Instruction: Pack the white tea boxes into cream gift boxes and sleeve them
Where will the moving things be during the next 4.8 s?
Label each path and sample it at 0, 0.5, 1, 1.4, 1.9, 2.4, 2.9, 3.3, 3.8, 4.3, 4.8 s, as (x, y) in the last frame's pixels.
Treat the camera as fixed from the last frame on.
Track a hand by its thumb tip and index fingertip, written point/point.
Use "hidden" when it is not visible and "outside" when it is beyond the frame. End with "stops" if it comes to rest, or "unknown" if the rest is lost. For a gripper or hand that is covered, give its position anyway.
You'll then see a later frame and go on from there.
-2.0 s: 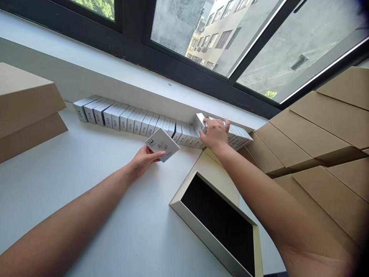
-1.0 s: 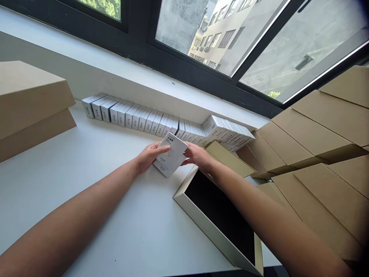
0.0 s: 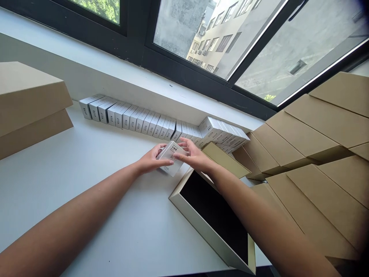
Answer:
white tea box: (168, 159) (168, 156) (167, 152) (166, 152) (169, 155) (168, 160) (167, 162) (167, 167) (165, 160) (213, 208) (198, 198)
white tea box: (174, 157) (173, 154) (171, 150) (170, 151) (173, 153) (169, 157) (169, 159) (168, 165) (165, 156) (215, 196) (200, 188)
pair of white tea boxes: (209, 127) (211, 126) (213, 123) (226, 170) (238, 213) (238, 239) stops
left hand: (174, 162)/(170, 146) (172, 159)/(168, 145) (170, 155)/(166, 143) (171, 156)/(167, 143) (171, 160)/(169, 140) (170, 154)/(172, 147) (171, 157)/(168, 146) (172, 161)/(170, 154) (163, 142)/(173, 148) (158, 137)/(166, 144) (160, 139)/(166, 144)
right hand: (174, 153)/(179, 138) (203, 130)/(217, 125) (214, 127)/(230, 113) (243, 164)/(227, 133) (251, 208)/(210, 187) (225, 228)/(207, 231) (208, 207)/(195, 194) (178, 179)/(177, 157) (172, 170)/(168, 149) (226, 219)/(213, 187) (199, 207)/(205, 193)

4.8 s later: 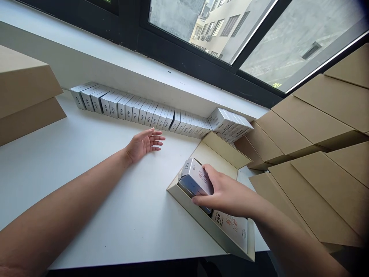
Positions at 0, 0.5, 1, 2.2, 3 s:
white tea box: (194, 187) (187, 184) hidden hidden hidden
white tea box: (197, 177) (206, 189) (198, 187) (196, 189) (199, 189)
left hand: (154, 128)/(162, 133) (155, 129)/(162, 134) (156, 133)/(158, 132) (157, 132)/(161, 134) (161, 137)/(162, 136)
right hand: (195, 195)/(202, 181) (204, 207)/(212, 191) (204, 190)/(201, 166) (219, 207)/(210, 196) (214, 196)/(209, 187)

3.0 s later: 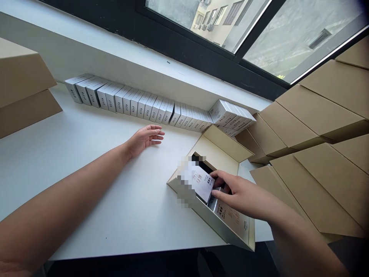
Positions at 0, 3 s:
left hand: (160, 130)/(161, 129) (155, 122)/(162, 128)
right hand: (214, 189)/(209, 180) (252, 199)/(258, 164)

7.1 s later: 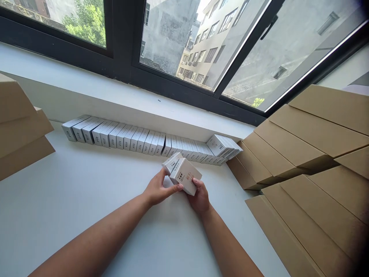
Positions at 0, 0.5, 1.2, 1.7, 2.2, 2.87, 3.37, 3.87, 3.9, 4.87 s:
pair of white tea boxes: (182, 172) (174, 171) (174, 177) (175, 175) (175, 174) (178, 180) (177, 182) (175, 182) (175, 182) (184, 182)
left hand: (182, 186)/(175, 168) (175, 174)/(170, 163) unknown
right hand: (193, 176)/(182, 173) (181, 177)/(180, 172) (182, 176)/(173, 185) (181, 179)/(177, 173) (179, 179)/(181, 169) (181, 179)/(177, 172) (176, 183)/(173, 174) (177, 182)/(192, 167) (178, 181)/(194, 168) (185, 174)/(187, 176)

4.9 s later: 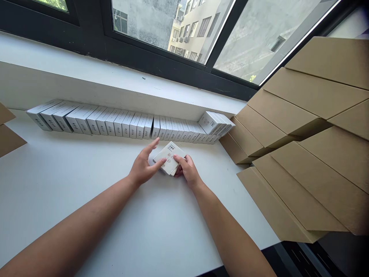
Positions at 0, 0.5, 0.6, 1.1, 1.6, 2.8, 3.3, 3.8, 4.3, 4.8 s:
pair of white tea boxes: (170, 159) (169, 158) (169, 158) (169, 158) (169, 160) (165, 155) stops
white tea box: hidden hidden hidden hidden (207, 122) (207, 122) (206, 121) (206, 121) (195, 143) (169, 174)
white tea box: hidden hidden hidden hidden (214, 123) (214, 123) (213, 122) (213, 121) (208, 143) (185, 163)
left hand: (167, 161)/(161, 140) (165, 171)/(169, 151) (169, 170)/(167, 146) (170, 169)/(162, 150) (169, 170)/(161, 152) (165, 166)/(158, 146) (166, 166)/(159, 146) (165, 166)/(159, 146) (165, 167)/(156, 143) (178, 183)/(171, 156)
right hand: (174, 154)/(177, 156) (169, 160)/(172, 163) (169, 160)/(172, 163) (170, 160)/(172, 164) (175, 163)/(173, 165) (205, 137)/(210, 137) (204, 124)/(219, 127) (203, 127)/(215, 129) (217, 143)/(209, 141) (197, 156)/(185, 158)

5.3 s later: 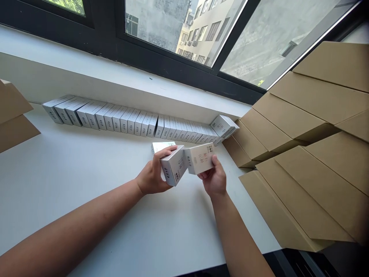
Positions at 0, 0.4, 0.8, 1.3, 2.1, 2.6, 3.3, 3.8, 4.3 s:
pair of white tea boxes: (163, 148) (163, 148) (163, 148) (163, 148) (163, 148) (163, 148) (163, 148) (168, 152) (169, 153)
white tea box: (174, 165) (169, 167) (177, 176) (176, 177) (176, 173) (177, 168) (185, 182) (189, 183) (191, 186)
white tea box: (200, 158) (186, 164) (210, 171) (188, 180) (187, 178) (187, 175) (190, 179) (195, 180) (196, 183)
left hand: (178, 179)/(172, 154) (179, 180)/(173, 153) (181, 196)/(180, 158) (186, 198)/(182, 169) (185, 193)/(181, 160) (184, 183)/(179, 153) (181, 188)/(184, 177) (169, 165)/(157, 138) (169, 164)/(156, 146)
right hand: (215, 155)/(204, 158) (198, 160)/(191, 167) (224, 160)/(213, 153) (192, 165)/(185, 157) (187, 169)/(179, 160) (184, 185)/(188, 154) (185, 190)/(186, 162) (191, 189)/(189, 162) (193, 191)/(188, 177)

